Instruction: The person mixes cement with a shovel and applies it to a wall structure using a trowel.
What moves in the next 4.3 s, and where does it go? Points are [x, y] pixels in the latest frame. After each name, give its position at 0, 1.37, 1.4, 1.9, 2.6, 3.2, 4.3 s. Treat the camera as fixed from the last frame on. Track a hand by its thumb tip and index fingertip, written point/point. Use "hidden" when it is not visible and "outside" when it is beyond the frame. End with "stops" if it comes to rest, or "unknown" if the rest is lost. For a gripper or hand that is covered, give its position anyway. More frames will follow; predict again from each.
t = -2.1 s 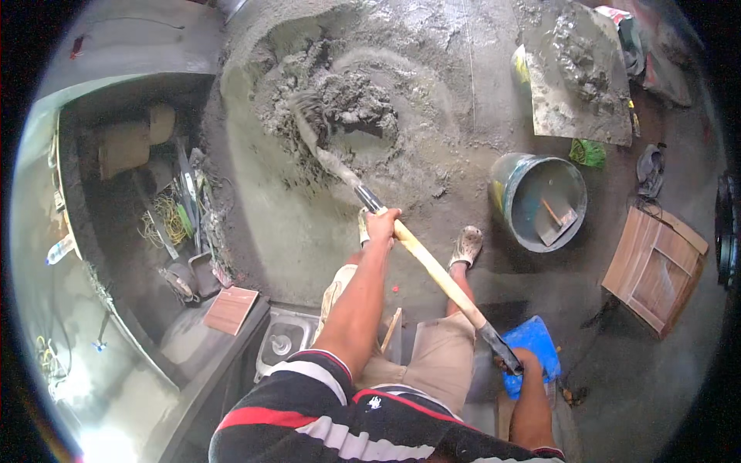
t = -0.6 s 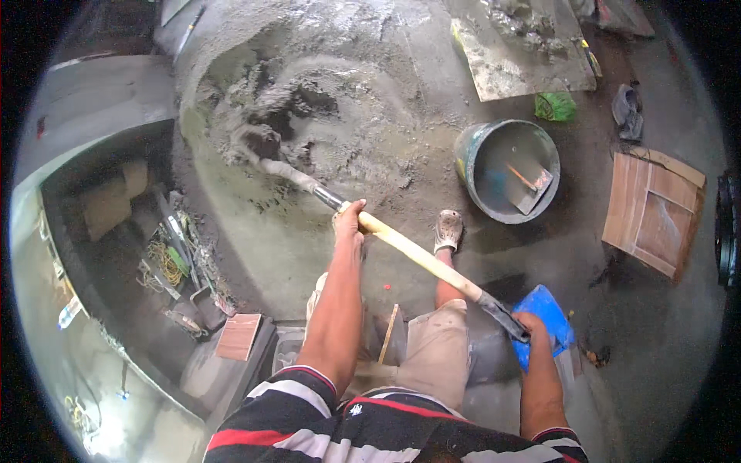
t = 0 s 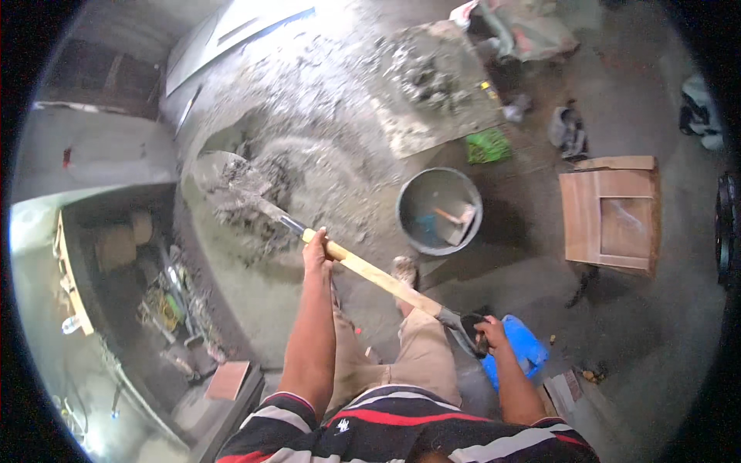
shovel with wooden shaft and black grip: [344, 256] [378, 164] stops
pointed trowel with yellow and black handle: [487, 89] [501, 86] [493, 80] [502, 116] [293, 347] [229, 249] [249, 192]
left hand: [328, 227]/[326, 232] [456, 434]/[460, 434] [460, 433]/[464, 434] [414, 404]/[412, 403] [321, 393]/[322, 389] [319, 407]/[320, 408] [248, 262]/[250, 257]
right hand: [477, 328]/[478, 324] [491, 99]/[500, 95] [487, 96]/[496, 92] [504, 135]/[497, 131] [347, 306]/[354, 305] [284, 232]/[291, 236] [288, 194]/[296, 195]

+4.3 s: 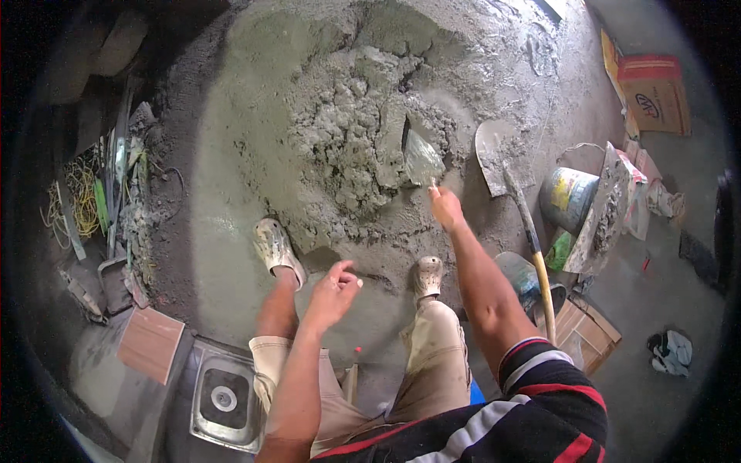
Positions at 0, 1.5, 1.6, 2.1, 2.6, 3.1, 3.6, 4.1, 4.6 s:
pointed trowel with yellow and black handle: [424, 163] [344, 349] [214, 419] hidden hidden hidden hidden hidden hidden
left hand: [356, 287]/[347, 268] [320, 431]/[318, 426] [319, 439]/[319, 434] [223, 454]/[223, 450] [291, 444]/[297, 442] [209, 440]/[210, 437] [240, 445]/[242, 444] [228, 433]/[228, 432] [206, 435]/[208, 433]
right hand: [432, 190]/[433, 194] [438, 389]/[456, 390] outside unknown

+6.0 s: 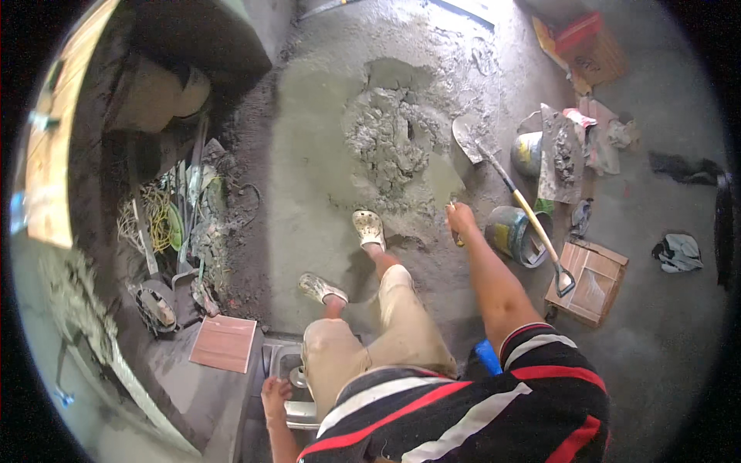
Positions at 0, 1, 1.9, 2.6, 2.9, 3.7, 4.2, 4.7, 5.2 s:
pointed trowel with yellow and black handle: [446, 186] [425, 168] [423, 166] [125, 362] [103, 378] [105, 361] [129, 405] [156, 429] [118, 396]
left hand: [283, 380]/[279, 375] [316, 365]/[318, 368] [327, 376]/[325, 373] [340, 391]/[342, 390] [341, 399]/[341, 397] [300, 398]/[299, 396] [321, 396]/[323, 397] stops
right hand: [448, 205]/[451, 212] [428, 181]/[430, 186] [451, 184]/[456, 192] [131, 357]/[143, 349] [101, 371]/[95, 353] [102, 360]/[103, 340] [123, 408]/[130, 397] [155, 428]/[163, 424] [124, 399]/[123, 385]

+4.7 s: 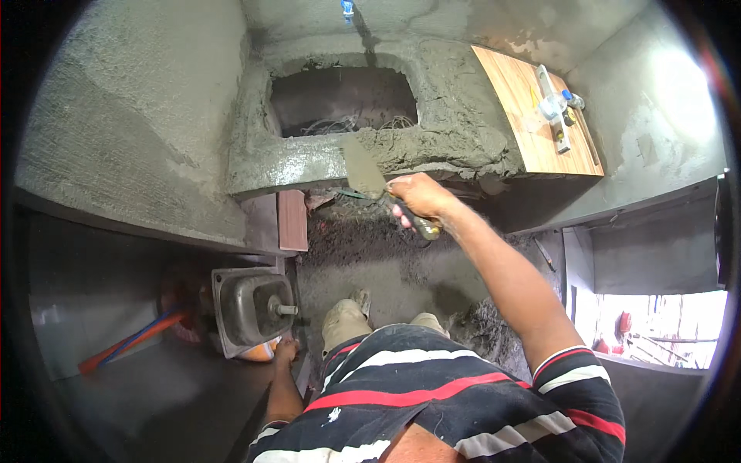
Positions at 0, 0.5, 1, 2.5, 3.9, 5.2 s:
pointed trowel with yellow and black handle: [368, 176] [436, 157] [515, 163] [369, 152] [462, 154] [495, 154]
left hand: [295, 341]/[294, 343] [290, 342]/[290, 342] [288, 331]/[286, 329] [295, 346]/[294, 344] [290, 342]/[290, 340] [294, 334]/[293, 331]
right hand: [392, 186]/[384, 195] [456, 179]/[458, 182] [532, 178]/[524, 181] [394, 170]/[397, 176] [477, 169]/[471, 177] [509, 168]/[502, 174]

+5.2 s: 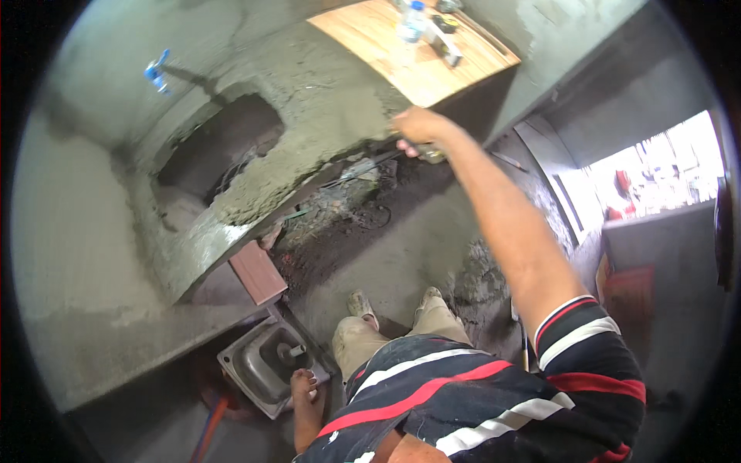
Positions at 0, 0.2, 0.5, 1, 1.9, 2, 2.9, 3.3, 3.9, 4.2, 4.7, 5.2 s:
pointed trowel with yellow and black handle: [372, 119] [370, 139] [458, 253] [501, 314] [490, 285] [496, 286] [347, 247] [194, 231] [232, 225] [229, 202] [270, 203] [213, 255]
left hand: [309, 371]/[308, 369] [309, 355]/[306, 353] [302, 332]/[298, 330] [335, 359]/[326, 355] [344, 383]/[341, 386] [345, 385]/[341, 387] [334, 381]/[335, 380] [332, 399]/[334, 402] [313, 386]/[312, 384] [301, 374]/[298, 372] [308, 377]/[306, 377] [307, 371]/[305, 369]
right hand: [394, 125]/[392, 134] [397, 155]/[390, 158] [471, 283]/[473, 284] [492, 323]/[493, 328] [487, 293]/[488, 296] [493, 297]/[494, 298] [388, 260]/[399, 249] [229, 224]/[236, 212] [258, 210]/[273, 215] [259, 197]/[277, 198] [301, 197]/[318, 199] [241, 261]/[252, 269]

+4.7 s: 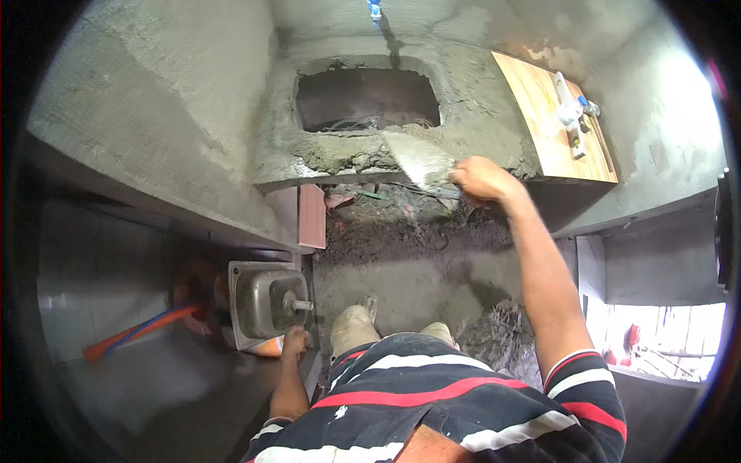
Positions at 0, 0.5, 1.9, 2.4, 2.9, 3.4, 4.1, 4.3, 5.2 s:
pointed trowel with yellow and black handle: [426, 163] [351, 167] [461, 370] [496, 355] [519, 350] [493, 263] [331, 132] [340, 132] [319, 140]
left hand: [307, 331]/[306, 330] [311, 326]/[309, 324] [359, 338]/[353, 339] [355, 340]/[350, 345] [374, 345]/[369, 344] [330, 349]/[328, 350] [305, 355]/[306, 356] [306, 349]/[306, 349] [355, 372]/[354, 372]
right hand: [457, 176]/[463, 186] [373, 189]/[375, 202] [455, 374]/[452, 379] [486, 355]/[485, 357] [513, 365]/[513, 368] [496, 311]/[498, 316] [367, 179]/[362, 164] [382, 154]/[382, 150] [345, 120]/[361, 126]

